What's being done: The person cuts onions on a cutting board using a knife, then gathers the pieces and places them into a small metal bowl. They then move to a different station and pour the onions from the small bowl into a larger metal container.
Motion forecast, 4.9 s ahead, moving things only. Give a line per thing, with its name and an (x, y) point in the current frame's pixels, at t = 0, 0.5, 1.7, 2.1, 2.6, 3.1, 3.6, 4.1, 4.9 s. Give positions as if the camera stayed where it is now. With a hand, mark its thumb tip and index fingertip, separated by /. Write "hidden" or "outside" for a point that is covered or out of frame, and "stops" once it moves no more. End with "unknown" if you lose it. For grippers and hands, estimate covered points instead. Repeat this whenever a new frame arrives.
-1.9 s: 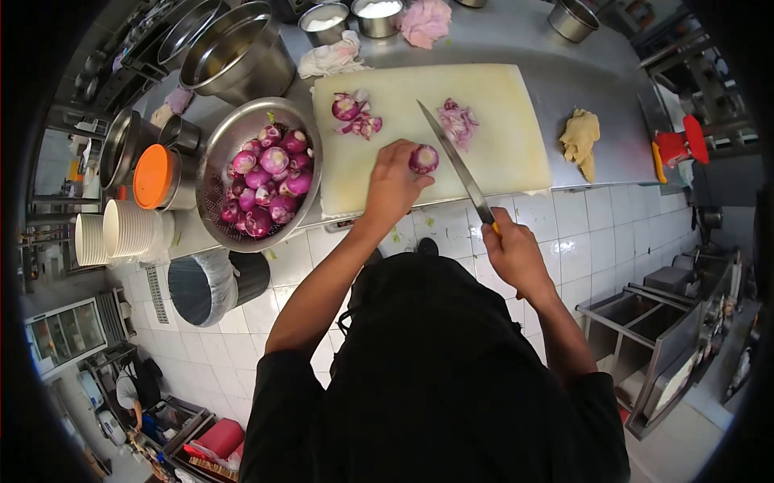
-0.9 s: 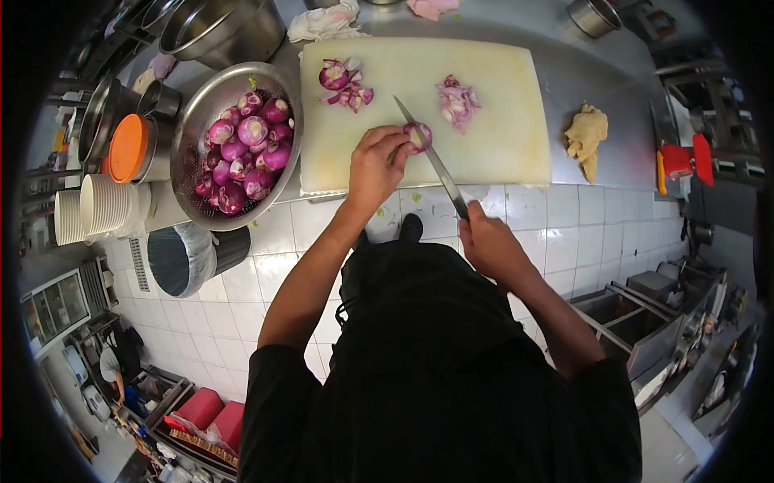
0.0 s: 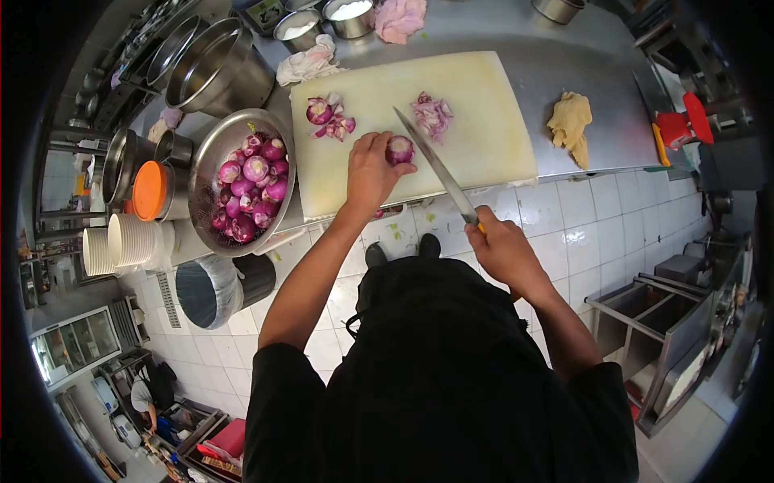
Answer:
knife with orange handle: (452, 190) (438, 188) (492, 110) stops
peeled red onion: (399, 150) (397, 151) (351, 123) hidden hidden hidden hidden hidden hidden
left hand: (406, 165)/(389, 139) (399, 163)/(389, 145) (387, 151)/(384, 138) (631, 236)/(638, 220) (686, 207)/(687, 198) (722, 192)/(720, 189) (725, 175)/(723, 171) (725, 150)/(722, 145) (728, 161)/(725, 157)
right hand: (471, 229)/(479, 225) (461, 228)/(472, 224) (518, 144)/(521, 128) (640, 215)/(639, 207) (719, 194)/(719, 187) (736, 249)/(736, 246) unknown

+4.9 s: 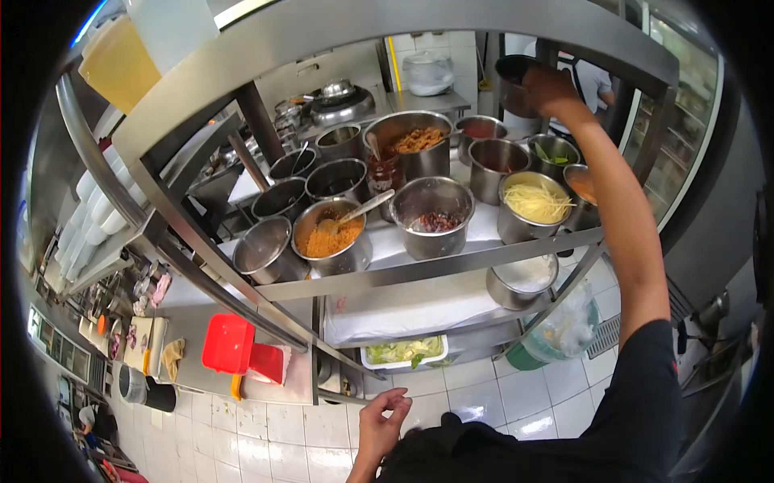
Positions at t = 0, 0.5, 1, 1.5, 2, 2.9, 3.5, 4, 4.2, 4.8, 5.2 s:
cylindrical steel container: (520, 85) (296, 391) (210, 482) (184, 443) (169, 404) (296, 466) outside outside outside outside outside
batch of red onion chunks: hidden (332, 364) (230, 479) (202, 446) (186, 407) (314, 464) outside outside outside outside outside
left hand: (409, 402)/(404, 392) (287, 444)/(279, 410) outside/(199, 478) (168, 443)/(171, 438) (141, 406)/(153, 403) (280, 413)/(284, 413) outside unknown
right hand: (527, 96)/(531, 87) (351, 430)/(334, 417) outside/(194, 472) (186, 427)/(181, 438) (169, 390)/(162, 397) outside/(310, 464) outside outside outside outside outside

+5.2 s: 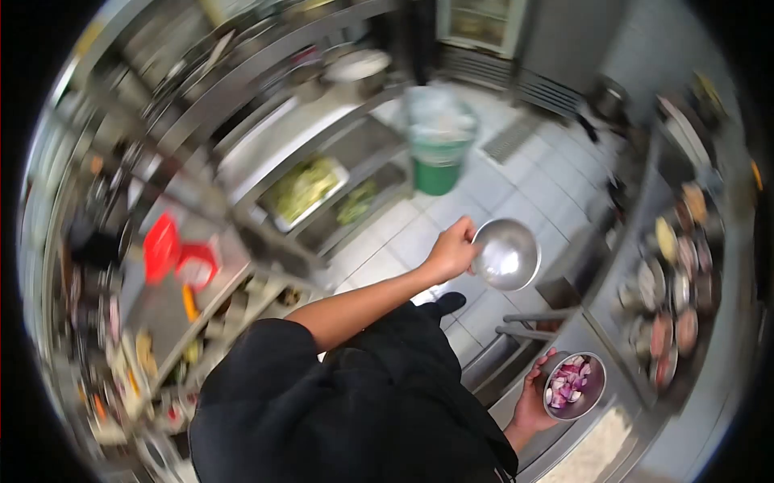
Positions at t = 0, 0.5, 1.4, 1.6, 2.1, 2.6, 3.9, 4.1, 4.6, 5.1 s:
cylindrical steel container: (573, 385) (498, 428) (139, 381) (140, 379) (127, 330) (123, 413) (110, 400) (114, 406) (125, 434) (114, 417)
shallow steel bowl: (504, 254) (238, 439) (155, 381) (158, 379) (156, 363) stops
yellow cloth: (145, 353) (145, 353) (145, 353) (145, 353) (145, 353) hidden (124, 373) (113, 400) (141, 442) (133, 407)
batch of red onion chunks: (568, 382) (502, 399) hidden hidden (158, 363) stops
left hand: (479, 248)/(472, 239) (232, 448)/(224, 445) (156, 397)/(162, 393) (159, 395)/(163, 390) (162, 395)/(165, 391) (129, 451)/(128, 444) (114, 412)/(112, 414) (116, 417)/(113, 416) (117, 432)/(114, 424) (106, 416)/(104, 412)
right hand: (582, 393)/(572, 356) (520, 451)/(461, 423) (144, 393)/(125, 378) (149, 396)/(130, 382) (109, 324)/(116, 320) (108, 401)/(110, 411) (110, 383)/(109, 370) (105, 412)/(102, 402) (129, 448)/(133, 447) (126, 423)/(123, 417)

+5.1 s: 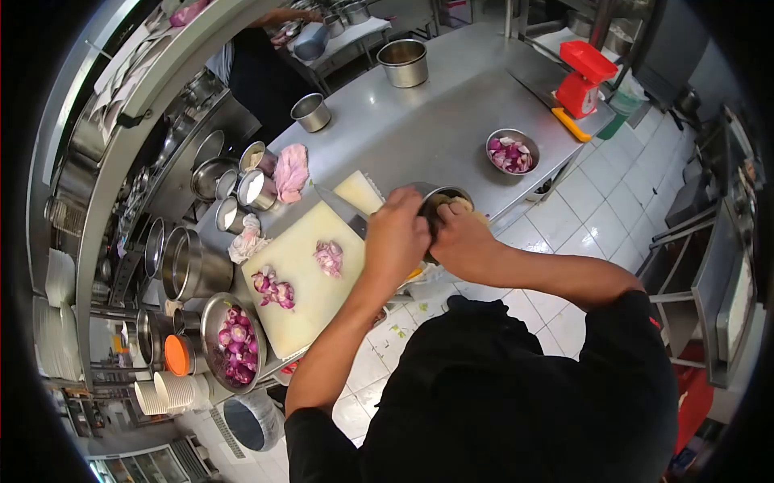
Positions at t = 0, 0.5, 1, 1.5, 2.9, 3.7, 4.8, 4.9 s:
knife with orange handle: (358, 225) (358, 225) (354, 235) (341, 242) (356, 283) (318, 290) (312, 302) (313, 302)
cylindrical steel container: (445, 215) (437, 164) stops
yellow cloth: (462, 210) (477, 180) (484, 189) stops
left hand: (414, 218)/(420, 203) (425, 169)/(422, 178) (318, 284)/(311, 283) (243, 365)/(232, 361) (316, 302)/(309, 286) (315, 289)/(310, 286) (322, 304)/(311, 296) (321, 306)/(311, 297)
right hand: (444, 243)/(437, 231) (481, 185)/(470, 169) (381, 264)/(374, 242) (354, 262)/(350, 243) (370, 299)/(375, 283) (335, 303)/(336, 289) (325, 313)/(333, 300) (326, 313)/(334, 301)

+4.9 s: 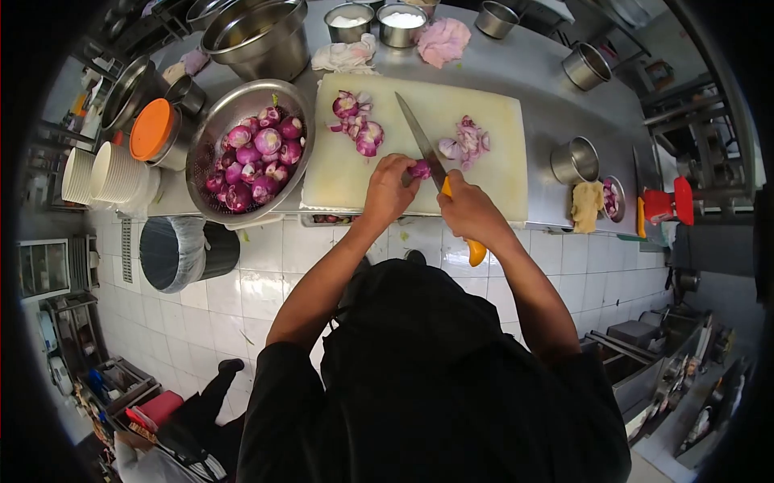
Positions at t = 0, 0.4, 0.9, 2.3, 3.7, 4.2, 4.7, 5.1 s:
knife with orange handle: (438, 175) (424, 170) (467, 163) (451, 152) (504, 184) (481, 187) (465, 181) (463, 167)
small peeled red onion: (418, 170) (420, 169) (421, 169) (407, 148) (383, 149) stops
red onion half: (449, 147) (449, 147) (449, 147) hidden (448, 154) (451, 167) stops
left hand: (414, 181)/(414, 165) (413, 175)/(412, 162) (414, 177)/(427, 162) (404, 160)/(401, 147) (437, 169)/(443, 162) (434, 189)/(440, 187) (441, 170)/(441, 163) (437, 173)/(445, 161)
right hand: (443, 197)/(452, 191) (426, 195)/(437, 185) (464, 188)/(474, 179) (455, 179)/(465, 171) (504, 216)/(511, 209) (483, 212)/(493, 200) (465, 203)/(477, 193) (462, 189)/(474, 183)

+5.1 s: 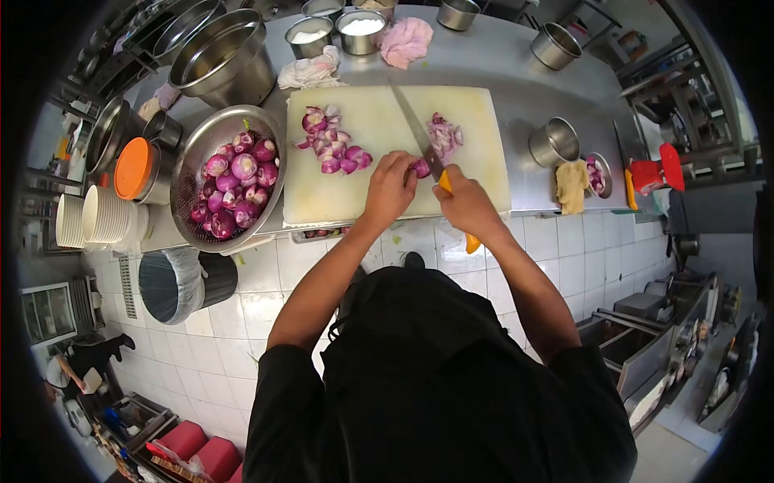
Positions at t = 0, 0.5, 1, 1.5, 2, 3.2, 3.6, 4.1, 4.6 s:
knife with orange handle: (435, 165) (446, 165) (429, 175) (443, 150) (476, 133) (468, 130) stops
cylindrical steel container: (554, 142) (554, 142) (554, 142) (554, 142) (554, 142) (359, 265) (377, 250) (370, 251) (363, 258)
handful of cut red onion: hidden hidden hidden hidden (338, 152) (327, 148) (344, 175) (336, 253) (335, 263)
left hand: (411, 175)/(418, 162) (416, 181)/(412, 161) (411, 177)/(409, 165) (418, 178)/(415, 157) (385, 162)/(386, 152) (336, 285)/(329, 282) (351, 267)/(342, 266) (345, 275)/(339, 270) (330, 274)/(326, 271)
right hand: (438, 188)/(449, 180) (450, 189)/(460, 180) (433, 196)/(443, 186) (445, 171)/(453, 163) (491, 154)/(503, 142) (318, 160)/(334, 132) (343, 185)/(339, 167) (344, 262)/(339, 253) (297, 141)/(294, 121)

